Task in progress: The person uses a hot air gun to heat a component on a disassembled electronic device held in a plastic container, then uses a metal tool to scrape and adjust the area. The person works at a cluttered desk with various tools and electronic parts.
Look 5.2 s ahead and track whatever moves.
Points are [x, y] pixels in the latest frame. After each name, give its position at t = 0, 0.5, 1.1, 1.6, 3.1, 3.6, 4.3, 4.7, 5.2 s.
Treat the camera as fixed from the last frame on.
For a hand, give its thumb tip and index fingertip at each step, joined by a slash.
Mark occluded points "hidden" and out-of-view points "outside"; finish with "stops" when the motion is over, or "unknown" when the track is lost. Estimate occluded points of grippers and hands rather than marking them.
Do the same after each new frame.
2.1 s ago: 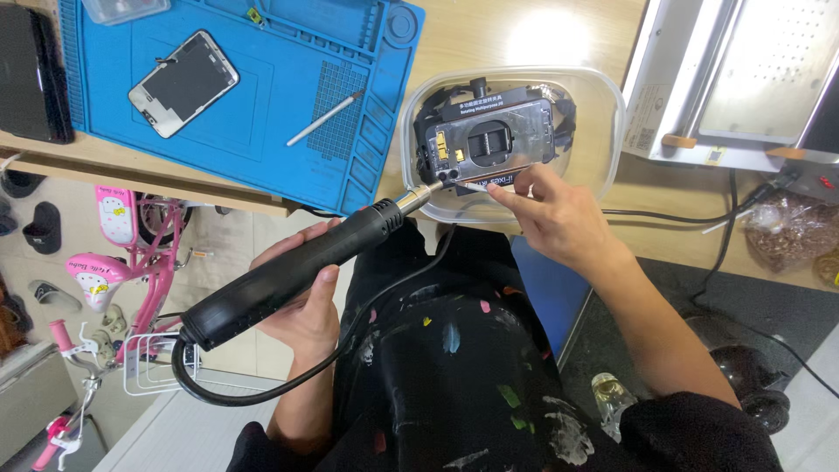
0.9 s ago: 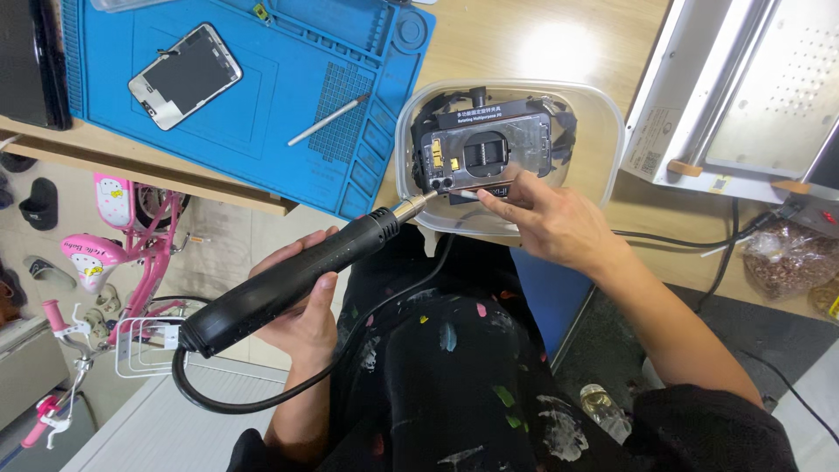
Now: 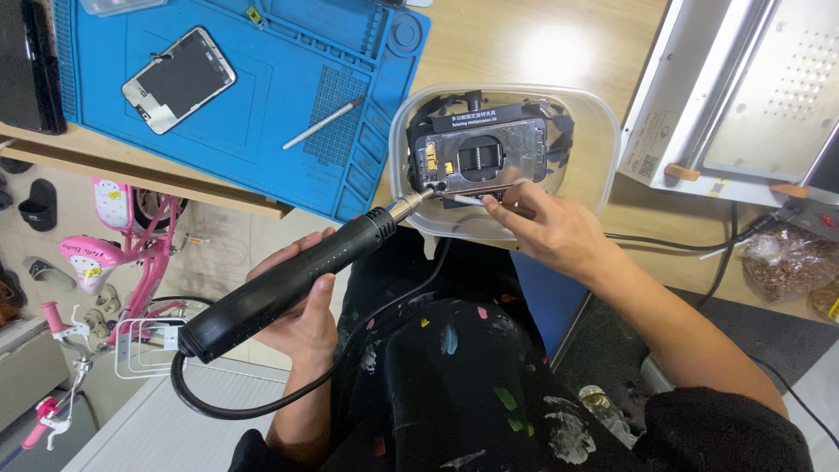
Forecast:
left hand: [329, 268]/[291, 247] [325, 270]/[286, 249] [320, 269]/[282, 250] [320, 271]/[281, 251] [321, 269]/[283, 250] [320, 270]/[282, 251] [316, 269]/[276, 254] [318, 269]/[280, 250] [313, 267]/[273, 251]
right hand: [514, 216]/[482, 199] [517, 221]/[478, 196] [508, 217]/[477, 196] [515, 222]/[471, 196] [507, 215]/[479, 196] [509, 221]/[471, 195] [499, 223]/[468, 188] [505, 225]/[469, 189] [499, 216]/[470, 187]

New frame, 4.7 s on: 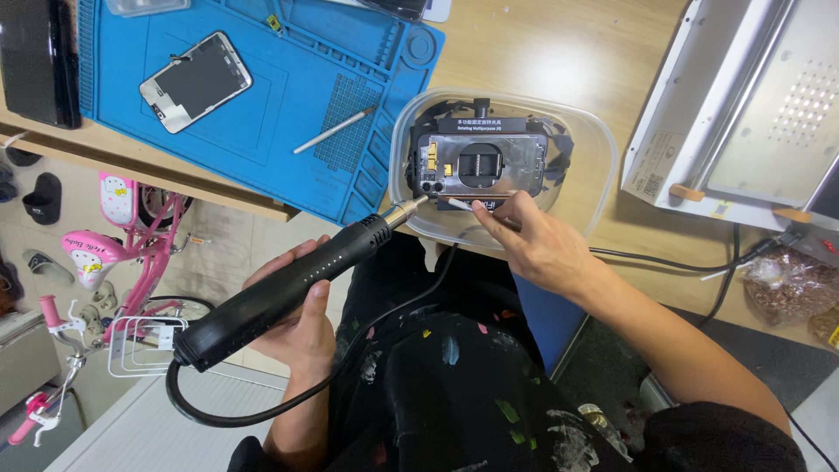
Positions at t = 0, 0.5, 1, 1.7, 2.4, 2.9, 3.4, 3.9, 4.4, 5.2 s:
black hot air gun: [287, 288] [283, 290] [286, 285] [300, 284] [317, 265] stops
thin metal scraping tool: [467, 206] [468, 205] [471, 204] [470, 207] [478, 195] [473, 187] [468, 190] stops
left hand: [322, 275]/[285, 255] [317, 273]/[278, 256] [322, 272]/[284, 251] [337, 270]/[297, 253] [355, 258]/[317, 233] [357, 258]/[319, 234] [355, 251]/[318, 229] stops
right hand: [508, 238]/[473, 201] [502, 229]/[475, 200] [491, 219]/[485, 201] [492, 225]/[479, 205] [495, 209]/[485, 197] [495, 204]/[479, 188] stops

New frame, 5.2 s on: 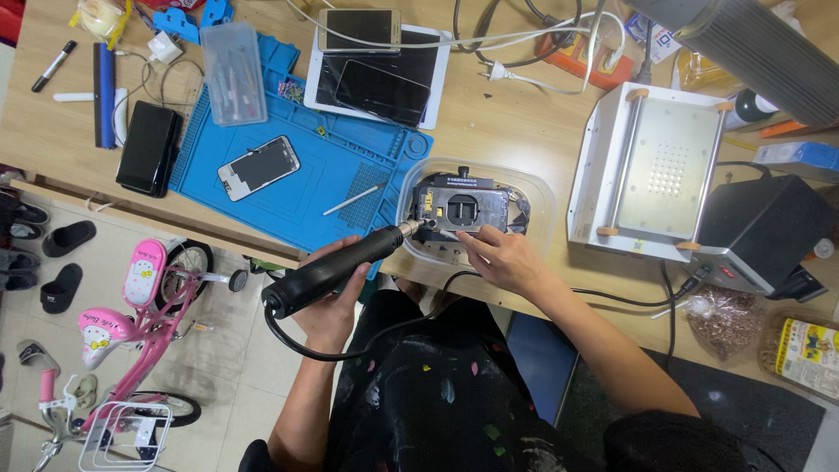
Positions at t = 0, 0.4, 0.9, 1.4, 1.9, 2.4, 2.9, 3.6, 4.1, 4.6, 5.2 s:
left hand: [367, 264]/[344, 243] [369, 264]/[345, 243] [368, 264]/[345, 243] [366, 266]/[342, 245] [364, 267]/[335, 246] [363, 271]/[333, 249] [362, 272]/[333, 249] [362, 273]/[332, 250] stops

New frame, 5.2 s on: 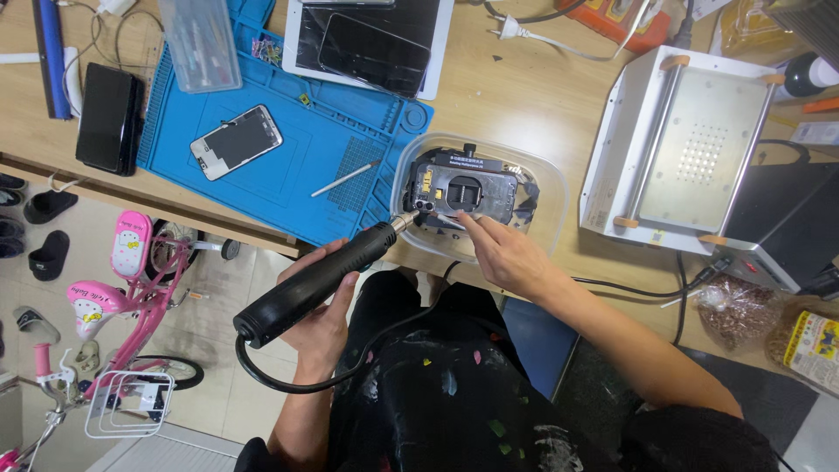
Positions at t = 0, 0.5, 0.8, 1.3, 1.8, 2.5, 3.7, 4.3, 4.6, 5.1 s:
right hand: [476, 241]/[460, 212] [482, 252]/[456, 219] [477, 249]/[454, 218] [475, 248]/[448, 217] [464, 240]/[462, 230] [458, 253]/[454, 229] [463, 245]/[448, 217] [465, 245]/[449, 214] [466, 245]/[449, 213] [464, 239]/[451, 208]

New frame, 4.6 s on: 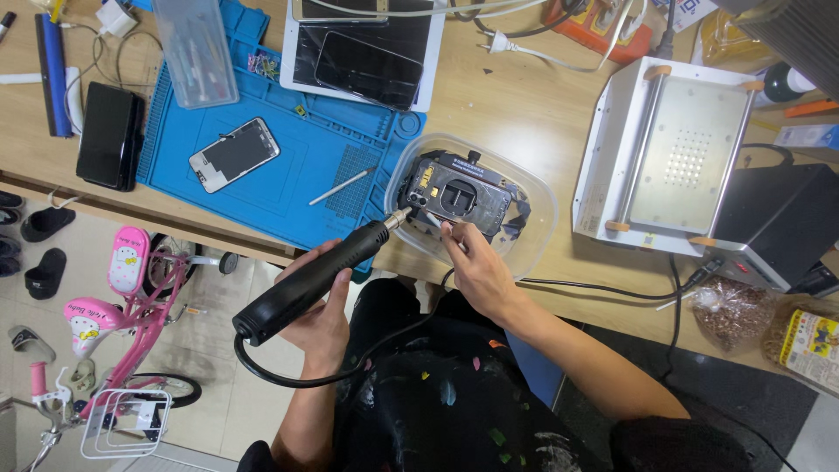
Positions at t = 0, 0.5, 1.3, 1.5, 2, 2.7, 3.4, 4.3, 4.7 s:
black hot air gun: [315, 279] [317, 278] [319, 273] [320, 269] [320, 264] [320, 258] [319, 257] [315, 262] [311, 272]
thin metal scraping tool: [438, 220] [440, 219] [437, 220] [439, 218] [439, 215] [440, 220] [444, 217] [460, 224] [492, 237]
phone body clamped in black repair fixture: [458, 197] [458, 197] [458, 197] [458, 197] [458, 197] [458, 197] [458, 197] [474, 200] [481, 210]
clear plastic container: [472, 206] [472, 206] [472, 206] [472, 206] [472, 206] [472, 206] [472, 206] [486, 208] [494, 216]
left hand: [347, 268]/[314, 252] [350, 267]/[317, 251] [352, 263]/[320, 245] [353, 261]/[321, 240] [354, 258]/[320, 237] [354, 250]/[321, 230] [352, 250]/[320, 230] [348, 255]/[316, 235] [344, 264]/[310, 245]
right hand: [460, 251]/[442, 221] [458, 245]/[445, 215] [442, 243]/[441, 222] [442, 241]/[441, 220] [445, 239]/[440, 215] [441, 242]/[443, 227] [450, 242]/[446, 222] [462, 240]/[454, 223] [497, 250]/[504, 220]

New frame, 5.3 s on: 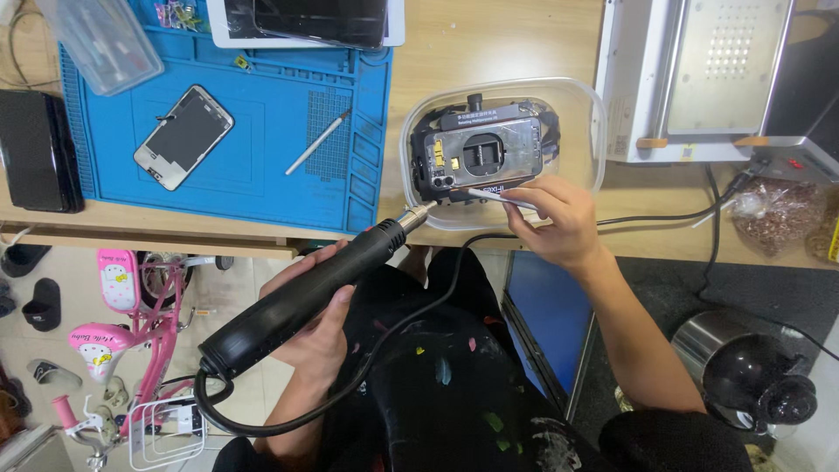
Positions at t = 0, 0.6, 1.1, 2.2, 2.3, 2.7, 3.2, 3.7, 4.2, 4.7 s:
black hot air gun: [309, 296] [315, 305] [279, 330] [329, 303] [329, 302] [327, 296] [321, 296] [321, 290] stops
thin metal scraping tool: [499, 198] [487, 198] [487, 195] [475, 187] stops
left hand: [351, 284]/[308, 261] [357, 295]/[313, 270] [306, 335]/[256, 310] [366, 296]/[330, 271] [365, 296]/[329, 271] [364, 287]/[325, 267] [357, 286]/[317, 266] [357, 279]/[316, 256] stops
right hand: [507, 201]/[507, 192] [497, 203]/[497, 193] [496, 200]/[496, 192] [490, 200]/[483, 184] [490, 199]/[488, 190] [486, 198]/[479, 187] [484, 197]/[480, 188] stops

